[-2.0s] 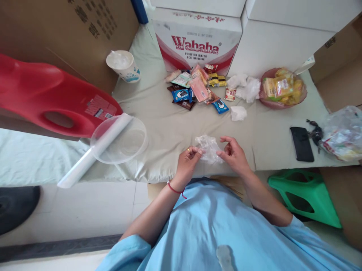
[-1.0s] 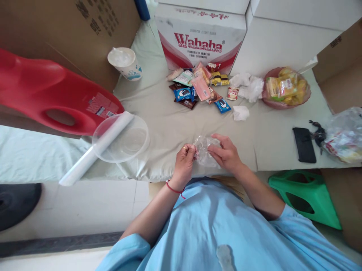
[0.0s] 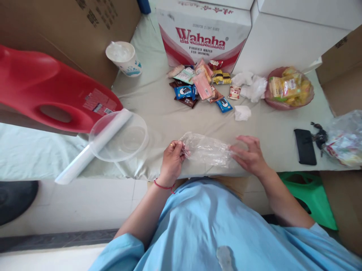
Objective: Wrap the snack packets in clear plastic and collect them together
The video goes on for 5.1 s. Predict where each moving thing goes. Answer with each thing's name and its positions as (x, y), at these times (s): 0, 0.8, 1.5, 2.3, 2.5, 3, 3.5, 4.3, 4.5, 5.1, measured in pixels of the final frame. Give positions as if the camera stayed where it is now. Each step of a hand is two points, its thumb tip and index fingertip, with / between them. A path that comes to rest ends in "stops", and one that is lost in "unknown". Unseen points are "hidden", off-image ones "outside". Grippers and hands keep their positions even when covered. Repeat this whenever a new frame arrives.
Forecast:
clear plastic wrap sheet: (206, 151) (199, 138) (210, 141) (207, 146) (208, 145) (203, 144) (203, 149) (204, 144) (206, 145) (204, 139)
left hand: (183, 141)/(181, 147) (213, 155)/(207, 148) (205, 152)/(201, 156) (185, 140)/(188, 147) (202, 149)/(198, 148) (207, 151)/(206, 155) (175, 140)/(178, 147) (182, 127)/(184, 134) (188, 127)/(190, 133) (182, 129)/(177, 121)
right hand: (232, 153)/(231, 148) (224, 145)/(226, 149) (228, 136)/(227, 141) (231, 143)/(230, 150) (230, 143)/(230, 149) (215, 159)/(212, 145) (223, 133)/(223, 139) (225, 140)/(227, 133) (216, 128)/(218, 124) (226, 117)/(229, 125)

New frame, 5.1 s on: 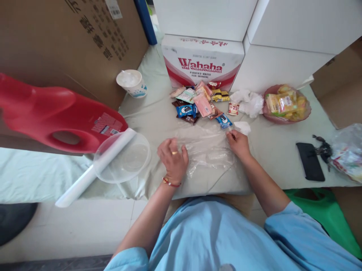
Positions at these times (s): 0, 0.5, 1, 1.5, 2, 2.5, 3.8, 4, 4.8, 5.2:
clear plastic wrap sheet: (206, 154) (213, 159) (213, 161) (212, 159) (213, 154) (213, 155) (209, 161) stops
orange-brown snack packet: (215, 112) (215, 112) (215, 112) (215, 112) (215, 112) (215, 112) (215, 110) (223, 105) (208, 151) (207, 153)
right hand: (227, 132)/(230, 140) (234, 126)/(229, 131) (215, 127)/(219, 129) (226, 120)/(225, 118) (191, 185)/(184, 173) (195, 180)/(189, 173) (211, 112)/(215, 111) (220, 105)/(224, 104) (208, 159)/(203, 150) (217, 174)/(213, 160)

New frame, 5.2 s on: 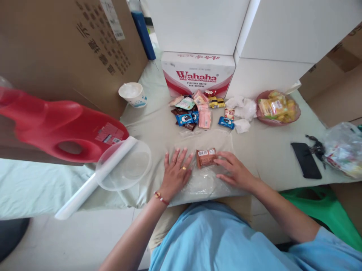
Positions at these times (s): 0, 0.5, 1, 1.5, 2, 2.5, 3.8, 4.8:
clear plastic wrap sheet: (208, 166) (209, 162) (205, 151) (205, 151) (206, 152) (211, 153) (214, 153) (202, 148)
orange-brown snack packet: (206, 157) (208, 158) (208, 158) (207, 155) (204, 153) (204, 153) (206, 153) (202, 149)
left hand: (188, 168)/(193, 155) (179, 179)/(184, 178) (178, 154)/(176, 150) (197, 164)/(207, 155) (196, 165)/(203, 162) (196, 152)/(198, 138) (207, 166)/(211, 154) (187, 163)/(189, 158)
right hand: (218, 178)/(213, 163) (234, 178)/(231, 180) (224, 142)/(223, 141) (206, 137)/(205, 135) (207, 161)/(199, 160) (208, 164)/(199, 161) (223, 155)/(225, 149) (205, 156)/(198, 147)

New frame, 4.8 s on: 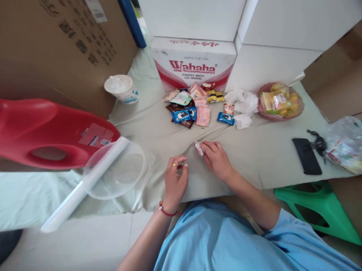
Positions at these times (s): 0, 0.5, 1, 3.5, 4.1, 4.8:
clear plastic wrap sheet: (200, 148) (217, 156) hidden hidden hidden hidden
orange-brown snack packet: (200, 148) (215, 157) hidden hidden hidden hidden
clear plastic bowl: (115, 170) (115, 170) (115, 170) (115, 170) (184, 160) (272, 101)
left hand: (185, 165)/(186, 159) (212, 168)/(208, 161) (182, 183)/(183, 179) (168, 186)/(169, 180) (182, 186)/(191, 183) (174, 178)/(173, 167)
right hand: (203, 156)/(195, 146) (229, 153)/(225, 144) unknown

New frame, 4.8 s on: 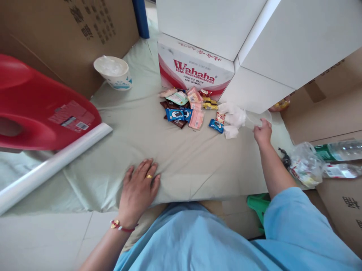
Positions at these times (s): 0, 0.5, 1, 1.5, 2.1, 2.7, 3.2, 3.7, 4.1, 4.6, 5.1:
clear plastic wrap sheet: (231, 132) (225, 138) (190, 166) (189, 172) (185, 170) (190, 175) (188, 173) (195, 170) (192, 169) (196, 168) (197, 166)
left hand: (158, 177)/(158, 165) (153, 178)/(155, 172) (182, 164)/(177, 166) (179, 169)/(175, 169) (179, 162)/(177, 169) (189, 172)/(186, 177) (191, 176)/(192, 175) (177, 174)/(179, 172) (177, 173)/(178, 171) stops
right hand: (259, 127)/(261, 121) (228, 141)/(226, 141) (204, 169)/(205, 174) (208, 166)/(207, 164) (196, 175)/(191, 176) (195, 178)/(193, 182) (191, 178)/(191, 173) (211, 163)/(212, 163) (205, 169)/(205, 166) (215, 164)/(215, 165) (200, 178)/(198, 171)

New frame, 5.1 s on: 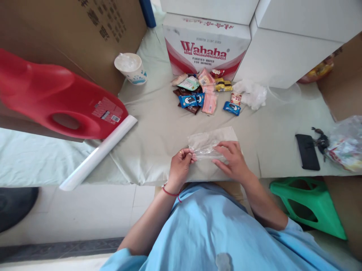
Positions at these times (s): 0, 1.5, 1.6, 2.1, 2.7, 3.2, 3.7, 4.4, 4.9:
clear plastic wrap sheet: (213, 148) (205, 138) (203, 136) (200, 144) (209, 144) (205, 143) (205, 146) stops
pink snack packet: (209, 103) (209, 103) (209, 103) (209, 103) (209, 103) (209, 103) (213, 101) (227, 92) (202, 137)
left hand: (193, 153)/(193, 152) (180, 133)/(179, 140) (177, 134)/(175, 141) (173, 152)/(171, 157) (196, 139)/(199, 130) (191, 142)/(189, 130) (190, 142)/(189, 132) (191, 143)/(189, 132) (188, 141)/(188, 131)
right hand: (216, 158)/(214, 152) (228, 126)/(230, 128) (231, 121)/(232, 123) (215, 98)/(212, 97) (202, 163)/(195, 160) (233, 121)/(230, 124) (213, 103)/(215, 101) (224, 97)/(226, 95) (201, 138)/(201, 132)

